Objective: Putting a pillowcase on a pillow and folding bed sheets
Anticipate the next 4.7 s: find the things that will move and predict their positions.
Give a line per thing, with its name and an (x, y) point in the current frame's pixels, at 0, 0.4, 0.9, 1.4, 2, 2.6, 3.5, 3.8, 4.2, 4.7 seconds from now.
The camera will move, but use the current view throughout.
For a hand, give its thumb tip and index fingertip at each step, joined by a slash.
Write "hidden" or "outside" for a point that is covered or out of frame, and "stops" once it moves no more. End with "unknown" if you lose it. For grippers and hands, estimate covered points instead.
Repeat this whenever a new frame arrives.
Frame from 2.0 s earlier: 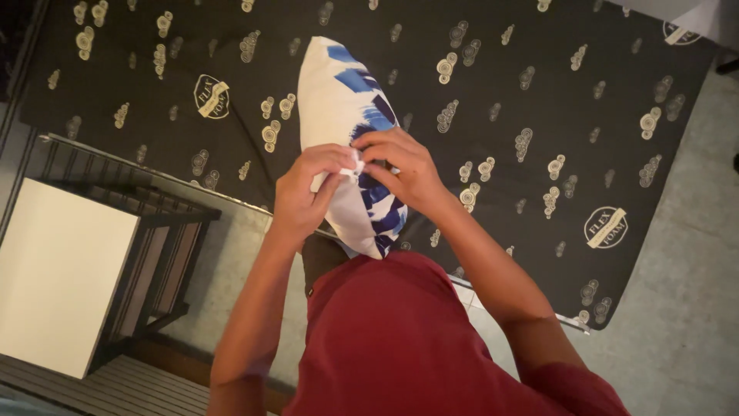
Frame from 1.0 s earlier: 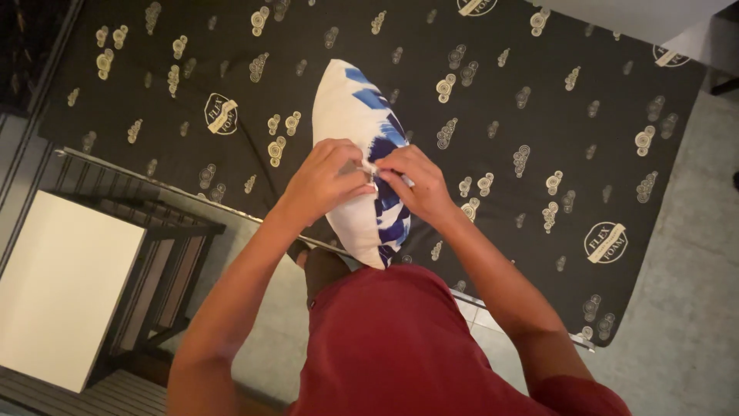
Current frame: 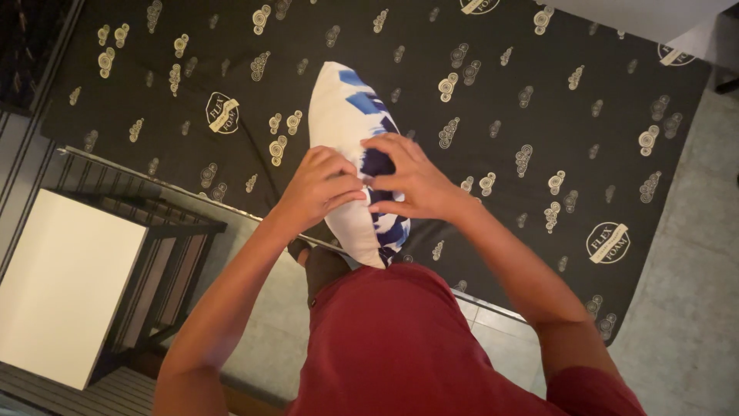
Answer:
blue and white patterned pillow: (358, 162) (360, 164) (358, 163) (358, 162) (354, 163) (324, 149) (323, 167) (322, 172) (328, 182) (341, 175)
left hand: (365, 196)/(359, 189) (368, 210)/(367, 195) (366, 197)/(355, 189) (355, 184)/(349, 185) (374, 195)/(329, 137) (264, 153)/(241, 114) (334, 189)/(310, 167) (336, 189)/(314, 168) (300, 208)/(271, 213) (275, 230)/(278, 231)
right hand: (367, 213)/(370, 190) (370, 213)/(372, 197) (365, 207)/(369, 194) (399, 176)/(391, 140) (376, 205)/(374, 145) (444, 150)/(439, 136) (352, 171)/(352, 146) (356, 175)/(356, 152) (396, 180)/(399, 180) (396, 235)/(400, 238)

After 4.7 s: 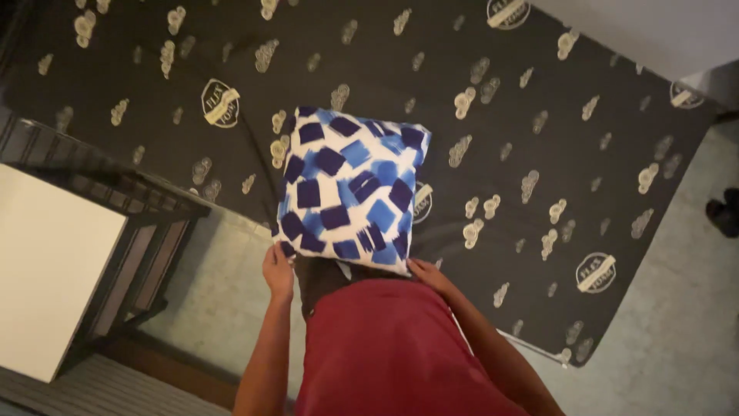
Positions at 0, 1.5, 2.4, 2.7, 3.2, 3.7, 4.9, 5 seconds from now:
blue and white patterned pillow: (351, 188) (356, 186) (348, 189) (368, 192) stops
left hand: (276, 240)/(278, 239) (286, 240)/(279, 234) (274, 249)/(270, 249) (322, 257)/(322, 255) (353, 273)/(334, 263) (318, 268)/(322, 270) (345, 272)/(345, 270) (343, 272)/(343, 270)
right hand: (404, 260)/(405, 259) (409, 271)/(414, 266) (419, 254)/(418, 251) (368, 250)/(370, 244) (346, 272)/(344, 261) (332, 282)/(330, 271) (351, 265)/(349, 259) (352, 263)/(348, 258)

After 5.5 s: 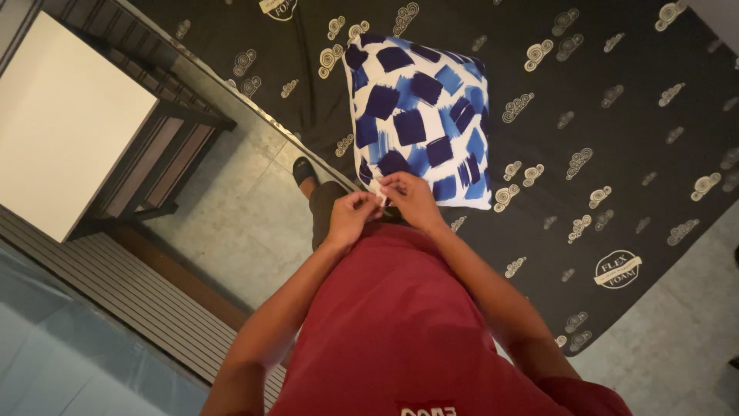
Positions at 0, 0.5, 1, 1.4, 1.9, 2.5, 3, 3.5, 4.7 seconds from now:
blue and white patterned pillow: (419, 119) (420, 117) (417, 122) (394, 133) (399, 133) (467, 55) (447, 87) (450, 85) (437, 102)
left hand: (380, 200)/(378, 198) (368, 195)/(369, 193) (365, 195)/(362, 192) (288, 188)/(291, 189) (319, 173)/(316, 180) (379, 129)/(368, 108) (430, 160)/(423, 148) (432, 164)/(433, 162) (398, 167)/(399, 164)
right hand: (381, 191)/(381, 182) (380, 193)/(384, 181) (372, 192)/(379, 186) (450, 144)/(461, 139) (469, 117)/(472, 126) (459, 158)/(467, 161) (430, 184)/(446, 172) (449, 170)/(445, 175) (430, 168)/(426, 149)

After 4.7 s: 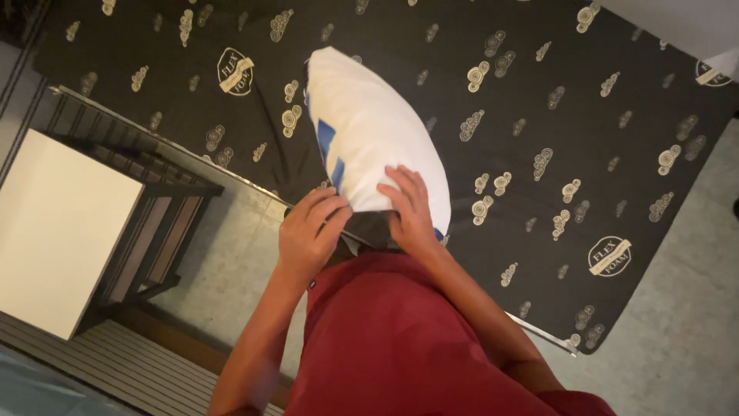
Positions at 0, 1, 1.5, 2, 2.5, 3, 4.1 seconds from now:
blue and white patterned pillow: (375, 144) (342, 184) (368, 163) (359, 163) (365, 161) (373, 149) (384, 148)
left hand: (349, 211)/(350, 208) (291, 194)/(271, 195) (357, 170)/(332, 144) (358, 150)/(338, 128) (317, 144)/(289, 136) (293, 161)/(293, 149) (329, 155)/(305, 150)
right hand: (389, 201)/(378, 186) (400, 188)/(411, 176) (402, 175)/(415, 149) (383, 153)/(389, 130) (422, 146)/(433, 137) (453, 167)/(452, 154) (466, 163)/(469, 159)

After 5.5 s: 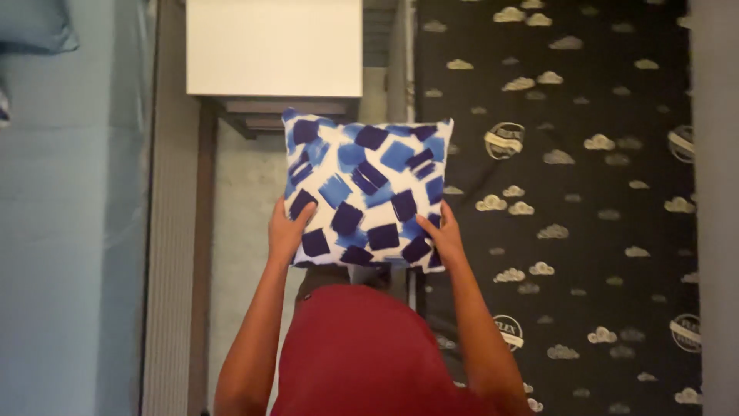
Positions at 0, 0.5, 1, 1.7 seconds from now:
blue and white patterned pillow: (365, 192) (358, 196) (356, 193) (365, 226)
left hand: (316, 201)/(290, 190) (313, 206)/(287, 198) (309, 209)/(285, 200) (308, 249)/(281, 235)
right hand: (414, 216)/(432, 194) (404, 216)/(423, 194) (402, 218)/(419, 195) (418, 251)/(442, 225)

